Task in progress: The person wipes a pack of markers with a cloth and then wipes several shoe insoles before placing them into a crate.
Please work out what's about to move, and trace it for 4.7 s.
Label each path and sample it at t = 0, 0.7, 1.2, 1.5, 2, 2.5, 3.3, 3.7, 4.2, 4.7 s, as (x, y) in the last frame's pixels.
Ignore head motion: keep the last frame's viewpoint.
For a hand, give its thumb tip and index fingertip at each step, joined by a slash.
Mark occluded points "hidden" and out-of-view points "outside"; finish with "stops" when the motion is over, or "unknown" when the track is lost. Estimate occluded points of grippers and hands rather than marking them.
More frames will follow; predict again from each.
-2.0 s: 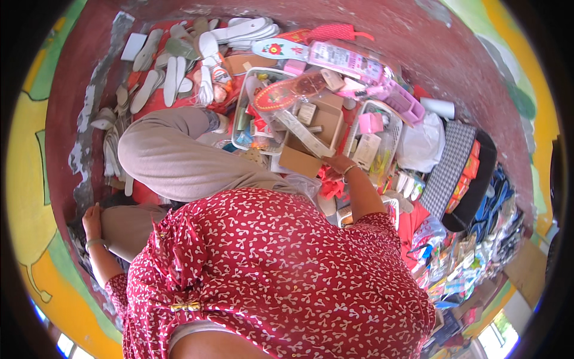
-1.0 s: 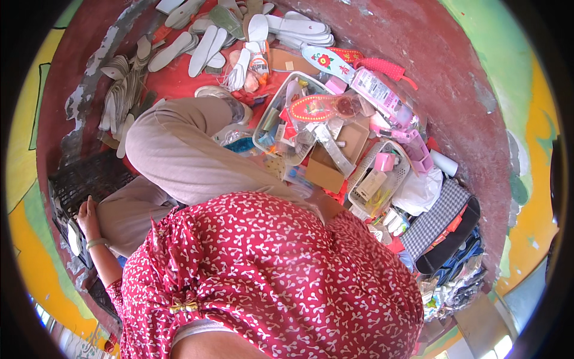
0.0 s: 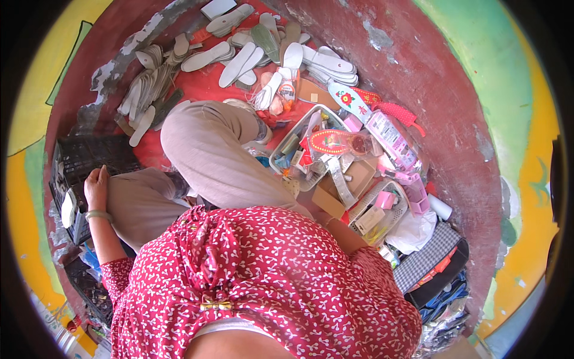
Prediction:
pack of colored markers: hidden (258, 24) (154, 88) (150, 107) (126, 123) (131, 120) (136, 126) (138, 119) (145, 116) (139, 108)
red fabric scrap: hidden hidden (129, 98) (130, 119) (187, 107) (425, 112) hidden hidden hidden hidden
left hand: (104, 166)/(105, 176) (115, 135)/(124, 137) (110, 125)/(133, 107) (119, 134)/(134, 121) (111, 132)/(120, 120) (114, 126)/(124, 113) (113, 129)/(124, 112) (114, 127)/(128, 109) (124, 123)/(138, 103) (120, 126)/(135, 105)
right hand: (313, 224)/(317, 215) (267, 1)/outside (153, 74)/(156, 66) (143, 92)/(146, 85) (183, 46)/(182, 63) (457, 111)/(442, 104) (167, 142)/(143, 102) (159, 143)/(153, 109) (161, 157)/(141, 102) (153, 142)/(136, 99)

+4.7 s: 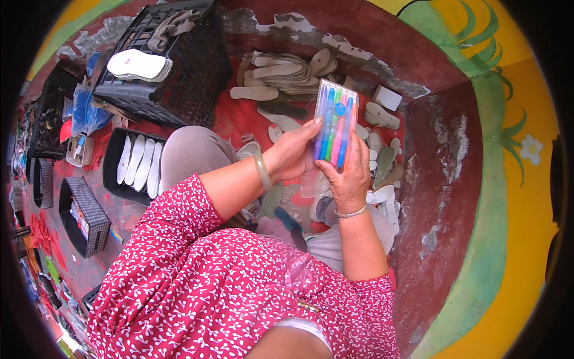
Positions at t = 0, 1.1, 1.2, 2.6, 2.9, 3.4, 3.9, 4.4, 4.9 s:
pack of colored markers: (335, 125) (326, 128) (326, 128) (339, 149) (319, 119) (326, 126) (339, 139) (325, 122) (331, 126)
left hand: (319, 117)/(340, 123) (313, 111)/(338, 116) (313, 112)/(338, 117) (338, 150)/(348, 145) (319, 114)/(333, 118) (329, 131)/(336, 115) (337, 140)/(348, 129) (322, 114)/(334, 105) (328, 138)/(333, 106)
right hand: (317, 163)/(355, 129) (323, 168)/(352, 131) (321, 169)/(350, 130) (374, 137)/(364, 127) (349, 162)/(356, 133) (334, 171)/(336, 165) (344, 151)/(351, 153) (348, 155)/(351, 156) (353, 150)/(353, 151)

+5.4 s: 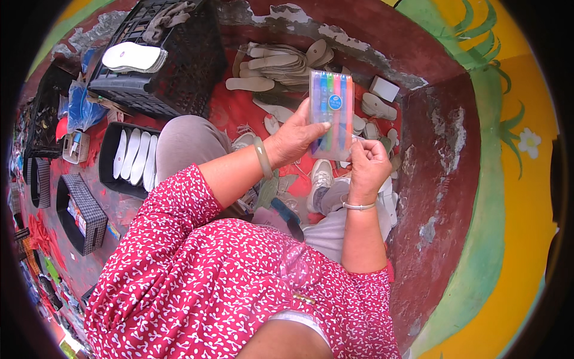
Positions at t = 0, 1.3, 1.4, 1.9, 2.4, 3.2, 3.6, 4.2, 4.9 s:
pack of colored markers: (330, 116) (335, 122) (335, 122) (327, 108) (333, 132) (334, 134) (330, 122) (246, 104) (114, 123)
left hand: (331, 125)/(331, 99) (327, 141)/(334, 105) (327, 141)/(335, 106) (325, 119)/(328, 98) (323, 102)/(331, 104) (322, 106)/(326, 109) (307, 97)/(316, 99) (213, 113)/(226, 97) (103, 131)/(115, 112)
right hand: (355, 138)/(355, 144) (350, 141)/(351, 140) (351, 140)/(350, 141) (345, 134)/(342, 122) (353, 143)/(352, 124) (350, 144)/(351, 125) (353, 127)/(350, 113) (270, 105)/(260, 83) (173, 24)/(180, 13)

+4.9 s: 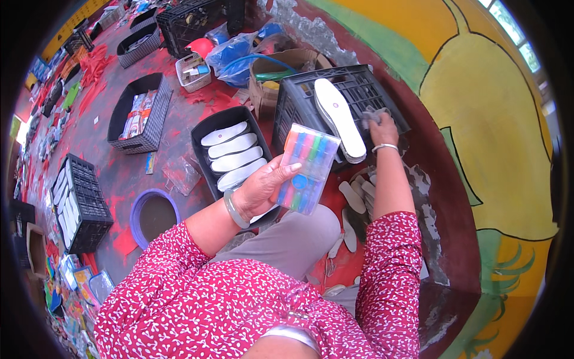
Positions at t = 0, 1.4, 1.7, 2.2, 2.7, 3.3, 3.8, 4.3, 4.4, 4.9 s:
pack of colored markers: (307, 169) (319, 283) (342, 269) (355, 244) (345, 227) (358, 241) (347, 286) (384, 263) (385, 249) (338, 268)
gray cloth: (373, 118) (351, 260) (398, 254) (359, 265) (368, 282) (348, 265) (377, 287) (363, 259) (362, 258) (363, 240)
left hand: (299, 167)/(309, 156) (336, 280)/(357, 252) (343, 274)/(358, 251) (351, 247)/(359, 230) (349, 224)/(357, 207) (358, 239)/(365, 226) (371, 272)/(377, 262) (363, 248)/(373, 238) (358, 252)/(370, 244) (348, 248)/(362, 242)
right hand: (371, 121)/(380, 116) (347, 263)/(373, 243) (420, 244)/(406, 231) (360, 259)/(365, 239) (383, 279)/(370, 259) (352, 262)/(360, 245) (379, 287)/(378, 275) (365, 270)/(391, 248) (360, 261)/(390, 243) (364, 245)/(383, 229)

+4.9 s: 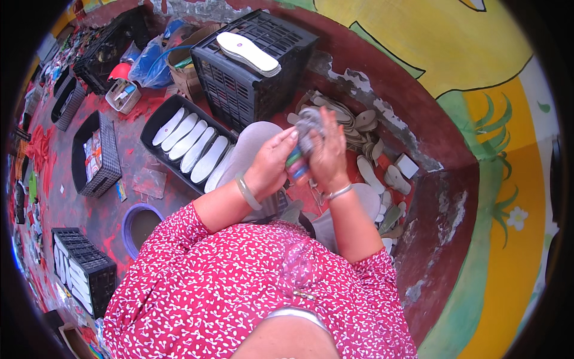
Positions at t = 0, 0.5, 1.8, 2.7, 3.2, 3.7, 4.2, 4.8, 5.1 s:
pack of colored markers: (299, 162) (308, 115) (323, 150) (329, 161) (319, 143) (319, 133) (313, 133) (315, 130) (294, 122)
gray cloth: (309, 128) (336, 146) (378, 145) (348, 163) (332, 143) (304, 144) (302, 133) (295, 144) (283, 163)
left hand: (294, 135)/(308, 129) (279, 111)/(290, 98) (304, 152)/(308, 150) (309, 172)/(330, 145) (306, 127)/(327, 134) (290, 124)/(318, 134) (288, 124)/(311, 131) (282, 120)/(313, 123) (271, 106)/(298, 107)
right hand: (312, 131)/(325, 112) (360, 129)/(343, 117) (392, 134)/(382, 127) (359, 142)/(347, 148) (331, 155)/(336, 130) (303, 154)/(319, 125) (301, 147)/(310, 116) (291, 156)/(300, 127) (275, 186)/(273, 158)

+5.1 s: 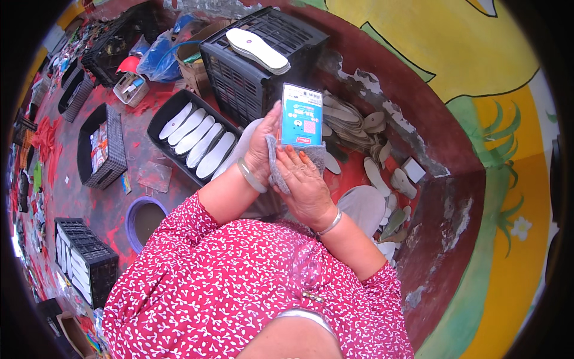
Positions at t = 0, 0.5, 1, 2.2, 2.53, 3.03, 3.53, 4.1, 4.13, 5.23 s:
pack of colored markers: (301, 122) (315, 126) (333, 173) (315, 123) (327, 135) (332, 142) (348, 137) (311, 150) (311, 152) (336, 116)
gray cloth: (289, 163) (361, 152) (353, 146) (348, 156) (349, 171) (351, 143) (330, 136) (315, 125) (324, 120) (351, 173)
left hand: (279, 104)/(306, 106) (308, 124)/(315, 109) (331, 167)/(338, 153) (313, 125)/(309, 117) (324, 135)/(320, 125) (330, 137)/(338, 126) (318, 132)/(343, 140) (306, 129)/(328, 130) (308, 130)/(329, 132) (329, 107)/(337, 98)
right hand: (281, 186)/(279, 158) (376, 153)/(361, 131) (364, 129)/(350, 135) (372, 144)/(351, 136) (352, 149)/(341, 148) (353, 147)/(337, 137) (321, 147)/(339, 119) (306, 146)/(317, 118) (316, 136)/(326, 111) (347, 150)/(354, 148)

